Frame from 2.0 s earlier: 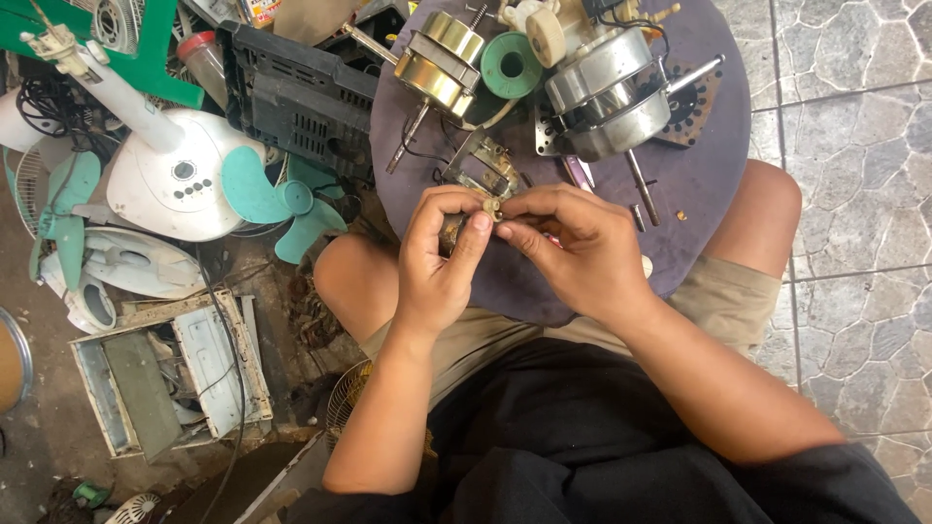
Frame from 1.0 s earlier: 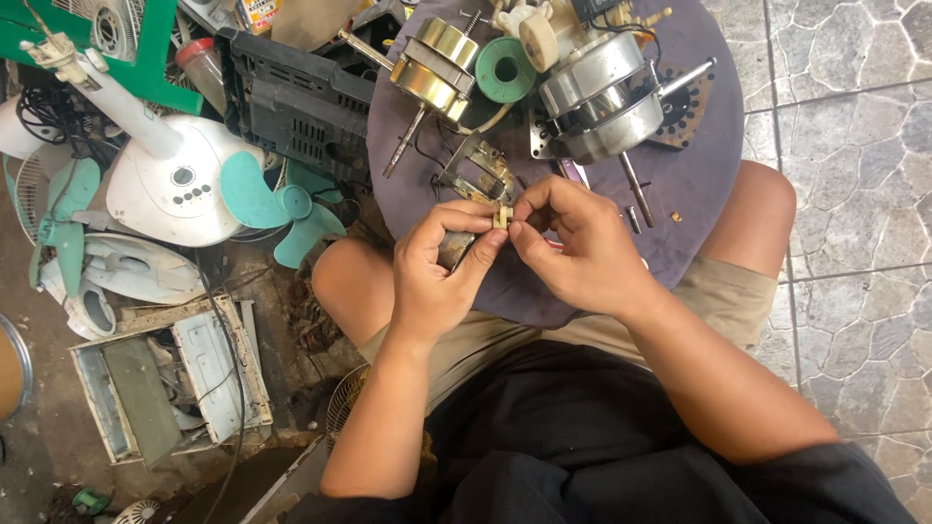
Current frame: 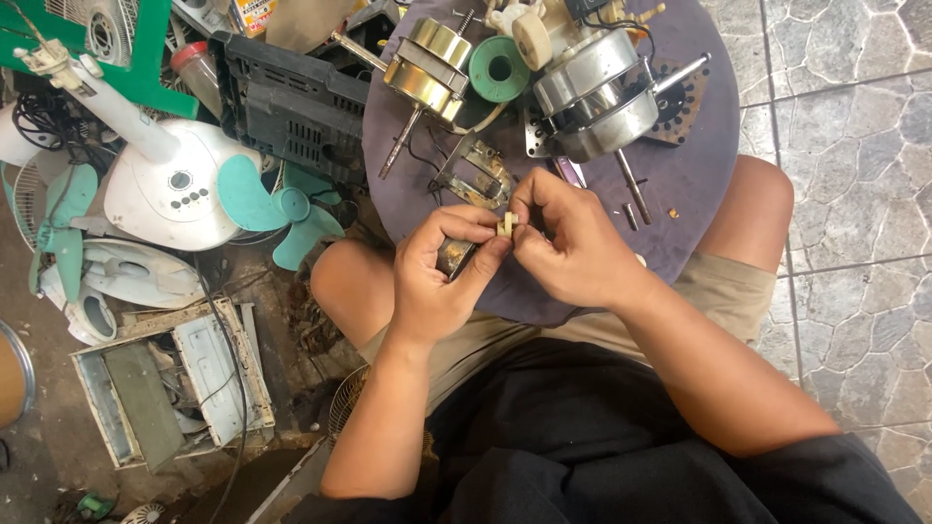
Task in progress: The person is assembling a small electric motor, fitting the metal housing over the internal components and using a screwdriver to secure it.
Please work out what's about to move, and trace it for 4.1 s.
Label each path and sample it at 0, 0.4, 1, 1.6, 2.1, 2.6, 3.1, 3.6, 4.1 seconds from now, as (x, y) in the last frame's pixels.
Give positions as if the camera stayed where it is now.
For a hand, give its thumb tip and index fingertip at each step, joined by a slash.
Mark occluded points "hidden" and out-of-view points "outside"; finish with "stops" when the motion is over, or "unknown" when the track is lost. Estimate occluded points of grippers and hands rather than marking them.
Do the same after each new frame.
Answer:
small round metal motor: (454, 256) (442, 236) (434, 239) (443, 243) (445, 241) (447, 234) (445, 236) stops
small cream plastic crank piece: (507, 224) (488, 197) (474, 205) (462, 212) (472, 214) (459, 216) (468, 218) (471, 225) (459, 224)
left hand: (515, 238)/(494, 238) (490, 215)/(475, 215) (480, 222)/(466, 193) (452, 223)/(461, 194) (412, 208)/(442, 175) (421, 209)/(437, 195) (441, 232)/(454, 210) (486, 252)/(450, 242) (467, 235)/(435, 235)
right hand: (519, 236)/(520, 229) (536, 205)/(530, 195) (542, 204)/(536, 211) (520, 209)/(515, 184) (489, 209)/(484, 189) (474, 210)/(473, 194) (477, 208)/(477, 199) (482, 220)/(485, 209) (473, 223)/(474, 209)

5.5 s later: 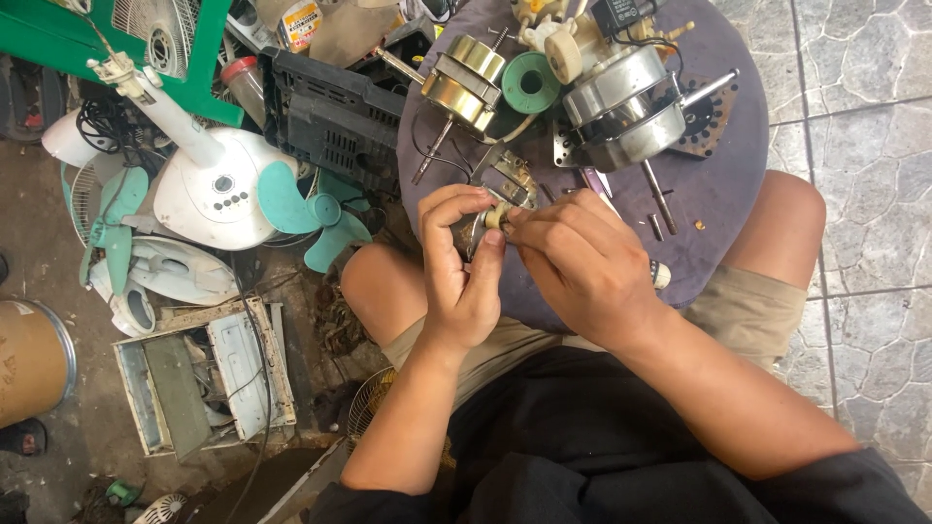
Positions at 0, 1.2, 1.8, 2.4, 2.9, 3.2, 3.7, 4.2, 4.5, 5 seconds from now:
small round metal motor: (470, 234) (449, 230) (429, 227) (424, 233) (430, 236) (432, 240) (438, 230) (424, 237) stops
small cream plastic crank piece: (497, 215) (465, 212) (434, 211) (441, 215) (449, 219) (452, 224) (458, 214) (443, 221) stops
red-handled screwdriver: (657, 274) (657, 274) (559, 257) (586, 263) (584, 263) (583, 258) (588, 247) (579, 263) stops
left hand: (497, 227)/(492, 202) (464, 229)/(452, 200) (443, 229)/(420, 195) (455, 228)/(430, 204) (460, 232)/(441, 206) (463, 238)/(446, 215) (467, 227)/(447, 199) (452, 234)/(430, 210) stops
right hand: (516, 212)/(510, 233) (530, 271)/(517, 236) (577, 272)/(569, 246) (596, 287)/(585, 251) (597, 285)/(586, 252) (597, 278)/(594, 248) (605, 276)/(598, 228) (596, 287)/(591, 246) stops

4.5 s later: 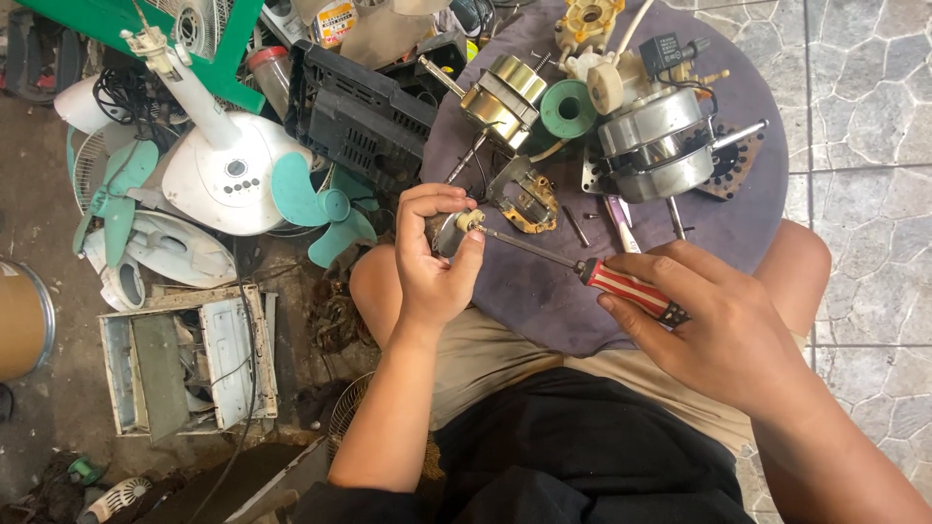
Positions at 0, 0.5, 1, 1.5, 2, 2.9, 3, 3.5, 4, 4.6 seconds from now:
red-handled screwdriver: (600, 275) (601, 273) (604, 271) (605, 270) (597, 277) (593, 278) (593, 280) (592, 282) (590, 272) (588, 290)
left hand: (476, 233)/(459, 207) (477, 233)/(461, 204) (484, 231)/(467, 204) (484, 234)/(473, 207) (479, 236)/(467, 209) (478, 235)/(462, 212) (478, 237)/(462, 214) (431, 227)/(462, 217) (427, 226)/(448, 199) (437, 233)/(457, 223)
right hand: (614, 304)/(612, 265) (618, 303)/(616, 260) (622, 292)/(614, 262) (623, 293)/(618, 255) (610, 301)/(611, 275) (601, 314)/(612, 268) (614, 311)/(624, 274) (603, 310)/(618, 278) (605, 296)/(605, 257) (599, 314)/(600, 283)

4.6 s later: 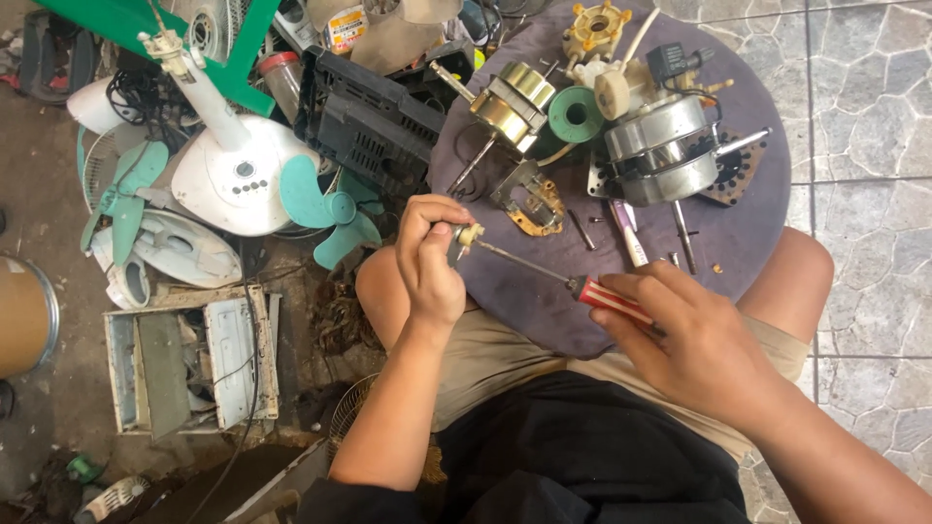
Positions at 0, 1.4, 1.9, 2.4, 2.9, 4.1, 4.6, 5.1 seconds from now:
right hand: (602, 316)/(602, 286) (600, 312)/(607, 280) (599, 323)/(599, 313) (591, 342)/(612, 297) (607, 326)/(614, 290) (601, 316)/(607, 281) (601, 316)/(606, 284) (593, 347)/(612, 304)

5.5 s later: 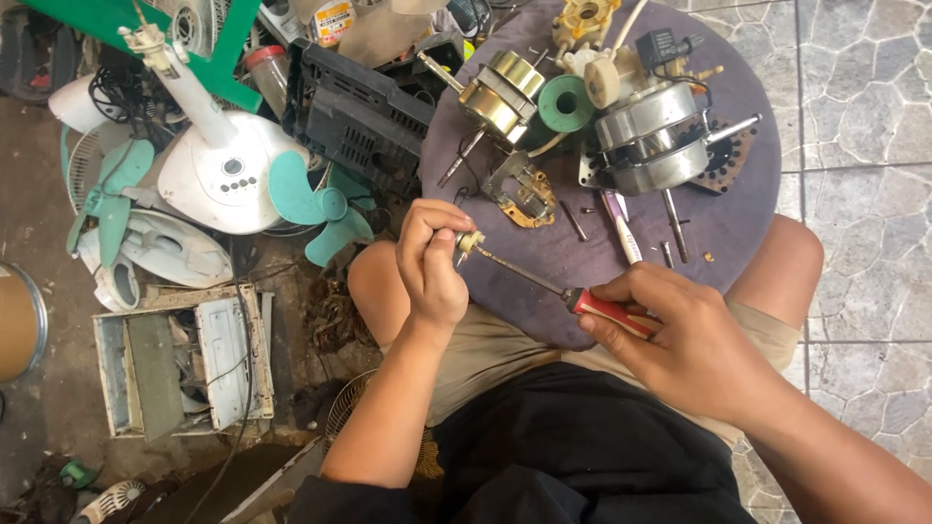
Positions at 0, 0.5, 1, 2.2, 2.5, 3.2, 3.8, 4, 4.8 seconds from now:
small round metal motor: (460, 249) (421, 216) (481, 220) (527, 254) (492, 232) (556, 250) (628, 242) (635, 243) (641, 234)
small cream plastic crank piece: (470, 240) (418, 198) (490, 202) (544, 235) (503, 210) (553, 218) (594, 225) (603, 231) (604, 218)
red-handled screwdriver: (587, 304) (606, 278) (568, 250) (574, 260) stops
metal motor housing bracket: (520, 191) (520, 191) (520, 191) (520, 191) (520, 191) (520, 191) (524, 194) (525, 199) (511, 169)
left hand: (447, 235)/(466, 232) (391, 226)/(397, 176) (466, 238)/(456, 178) (557, 288)/(520, 216) (503, 261)/(470, 197) (564, 281)/(535, 227) (518, 194)/(493, 165) (504, 193)/(493, 184) (481, 135)/(487, 131)
right hand: (590, 327)/(603, 314) (625, 302)/(611, 276) (556, 252)/(556, 227) (551, 252)/(548, 212) (649, 223)/(652, 194) (558, 283)/(559, 226) (655, 252)/(638, 198) (664, 252)/(620, 197) (675, 249)/(662, 178)

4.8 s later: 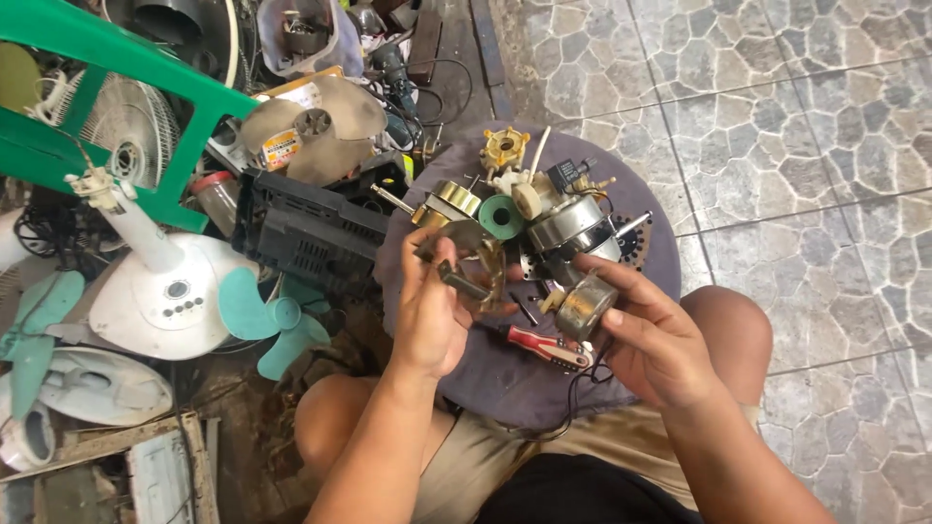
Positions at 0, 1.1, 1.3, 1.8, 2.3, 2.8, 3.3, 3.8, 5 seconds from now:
small round metal motor: (584, 307) (546, 278) (544, 275) (551, 264) (544, 268) (558, 275) (539, 282) (532, 273) (505, 272)
small cream plastic crank piece: (552, 297) hidden hidden (534, 237) (530, 244) (540, 256) (514, 274) hidden hidden
metal motor housing bracket: (466, 263) (499, 278) (501, 280) (504, 288) (513, 292) (513, 293) (515, 299) (510, 290) (498, 293)
left hand: (439, 239)/(442, 235) (478, 276)/(496, 228) (482, 272)/(502, 233) (461, 249)/(506, 235) (511, 311)/(518, 245) (490, 273)/(516, 246) (496, 280)/(516, 240) (489, 266)/(513, 237) (480, 267)/(508, 239)
right hand: (613, 317)/(591, 260) (558, 294)/(573, 255) (557, 286)/(570, 253) (563, 284)/(578, 241) (558, 290)/(571, 248) (580, 283)/(579, 248) (555, 294)/(557, 249) (548, 275)/(543, 248) (525, 288)/(526, 250)

